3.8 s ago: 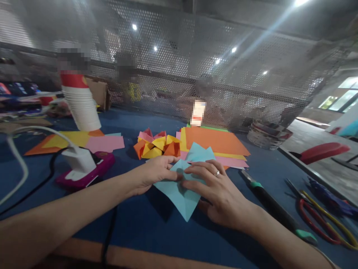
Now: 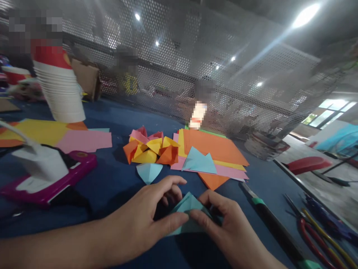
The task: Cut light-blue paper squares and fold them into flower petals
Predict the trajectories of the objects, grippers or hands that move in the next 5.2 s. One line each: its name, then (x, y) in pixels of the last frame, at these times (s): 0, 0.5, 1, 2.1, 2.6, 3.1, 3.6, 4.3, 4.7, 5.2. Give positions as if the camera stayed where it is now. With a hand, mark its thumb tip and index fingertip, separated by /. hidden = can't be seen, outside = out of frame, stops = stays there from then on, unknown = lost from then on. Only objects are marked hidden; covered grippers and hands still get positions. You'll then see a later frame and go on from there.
light-blue paper square: (189, 213) (188, 214) (187, 222) (195, 217) (199, 213) (189, 239) (187, 240) (191, 231) (191, 233) (195, 235)
left hand: (183, 216)/(188, 184) (185, 212)/(177, 238) (187, 211)/(177, 242) (182, 217)/(163, 233) (176, 220)/(159, 238) (173, 238)/(188, 250) (173, 243)/(188, 259) (173, 248)/(185, 247) (175, 250)/(184, 243) (176, 250)/(184, 246)
right hand: (191, 210)/(197, 218) (189, 214)/(201, 226) (188, 215)/(192, 222) (202, 193)/(203, 202) (208, 188)/(208, 195) (192, 205)/(191, 213) (190, 210)/(188, 213) (190, 239)/(197, 199) (210, 233)/(213, 201) (231, 231)/(223, 209)

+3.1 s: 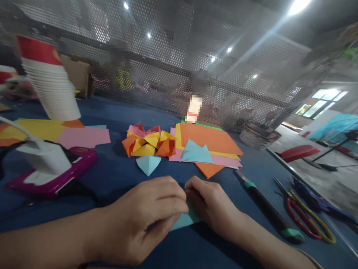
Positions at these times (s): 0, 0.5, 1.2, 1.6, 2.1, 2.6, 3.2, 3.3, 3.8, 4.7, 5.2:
left hand: (173, 213)/(186, 222) (173, 220)/(186, 231) (174, 225)/(184, 223) (176, 226)/(184, 220) (176, 226)/(183, 222) (176, 228)/(184, 222) (175, 225)/(183, 224) (174, 224)/(182, 222) (175, 226)/(183, 224) (173, 223)/(178, 222) (174, 227)/(180, 221)
right hand: (189, 189)/(189, 196) (188, 194)/(186, 197) (188, 217)/(194, 184) (206, 212)/(209, 186) (225, 209)/(217, 191) (189, 220)/(197, 180) (197, 224)/(211, 225) (189, 228)/(204, 229) (205, 224)/(218, 224) (191, 232)/(207, 231) (205, 229)/(217, 230)

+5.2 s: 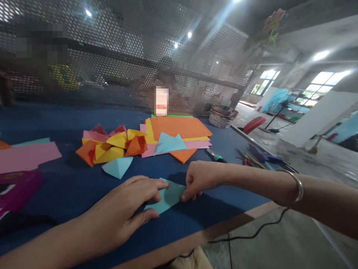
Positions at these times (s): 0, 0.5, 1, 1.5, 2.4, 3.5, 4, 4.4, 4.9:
left hand: (155, 210)/(160, 204) (156, 209)/(160, 204) (157, 209)/(164, 202) (171, 194)/(159, 205) (174, 217)/(156, 228) (145, 231)/(117, 253) (160, 222)/(123, 258) (180, 203)/(154, 237) (165, 221)/(137, 242)
right hand: (182, 201)/(194, 198) (197, 185)/(209, 185) (179, 201)/(179, 191) (183, 205)/(180, 193) stops

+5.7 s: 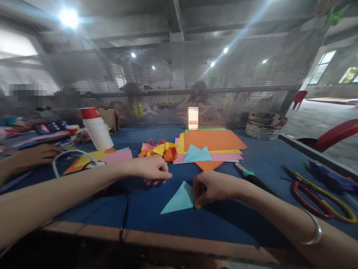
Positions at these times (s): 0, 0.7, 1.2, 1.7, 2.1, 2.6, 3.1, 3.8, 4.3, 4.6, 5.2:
light-blue paper square: (184, 199) (180, 185) (175, 178) (175, 177) (176, 188) (181, 192) (176, 188) (176, 187) (181, 184) stops
left hand: (172, 180)/(161, 186) (180, 164)/(180, 166) (182, 171)/(184, 169) (175, 163)/(169, 167) (176, 170)/(174, 173) (176, 185)/(182, 183) (169, 178)/(172, 184) (154, 199)/(173, 181) (174, 182)/(171, 187) (173, 182)/(170, 183) (173, 179)/(177, 171)
right hand: (195, 210)/(198, 198) (185, 179)/(188, 179) (185, 178)/(180, 183) (192, 181)/(180, 187) (189, 196)/(180, 200) (189, 201)/(189, 209) (193, 193)/(184, 199) (190, 193)/(188, 202) (191, 182)/(190, 182) (186, 186)/(188, 176) (188, 184)/(191, 184)

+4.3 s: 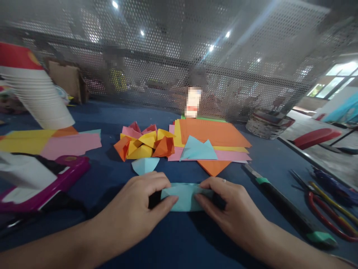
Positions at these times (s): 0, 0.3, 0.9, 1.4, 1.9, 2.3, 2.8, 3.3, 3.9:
light-blue paper square: (186, 197) (186, 197) (188, 198) (187, 200) (188, 200) (188, 201) (188, 201) (186, 215) (186, 220)
left hand: (175, 195)/(170, 202) (173, 193)/(168, 195) (176, 192)/(180, 178) (183, 191)/(174, 198) (182, 190)/(174, 198) (182, 191)/(172, 200) (183, 191)/(173, 200) (177, 201)/(169, 215) (176, 206)/(164, 220)
right hand: (201, 195)/(199, 195) (192, 200)/(194, 184) (196, 198)/(200, 199) (199, 196)/(200, 198) (200, 199)/(201, 200) (199, 200)/(202, 199) (201, 195)/(202, 199) (196, 205)/(199, 204) (199, 196)/(200, 206)

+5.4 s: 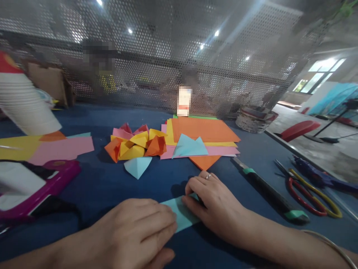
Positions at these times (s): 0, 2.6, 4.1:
light-blue paper square: (176, 215) (177, 217) (178, 228)
left hand: (174, 242)/(182, 236) (164, 251)/(176, 239) (176, 225)/(175, 222)
right hand: (186, 198)/(190, 200) (215, 218)/(208, 210) (201, 230)/(199, 227)

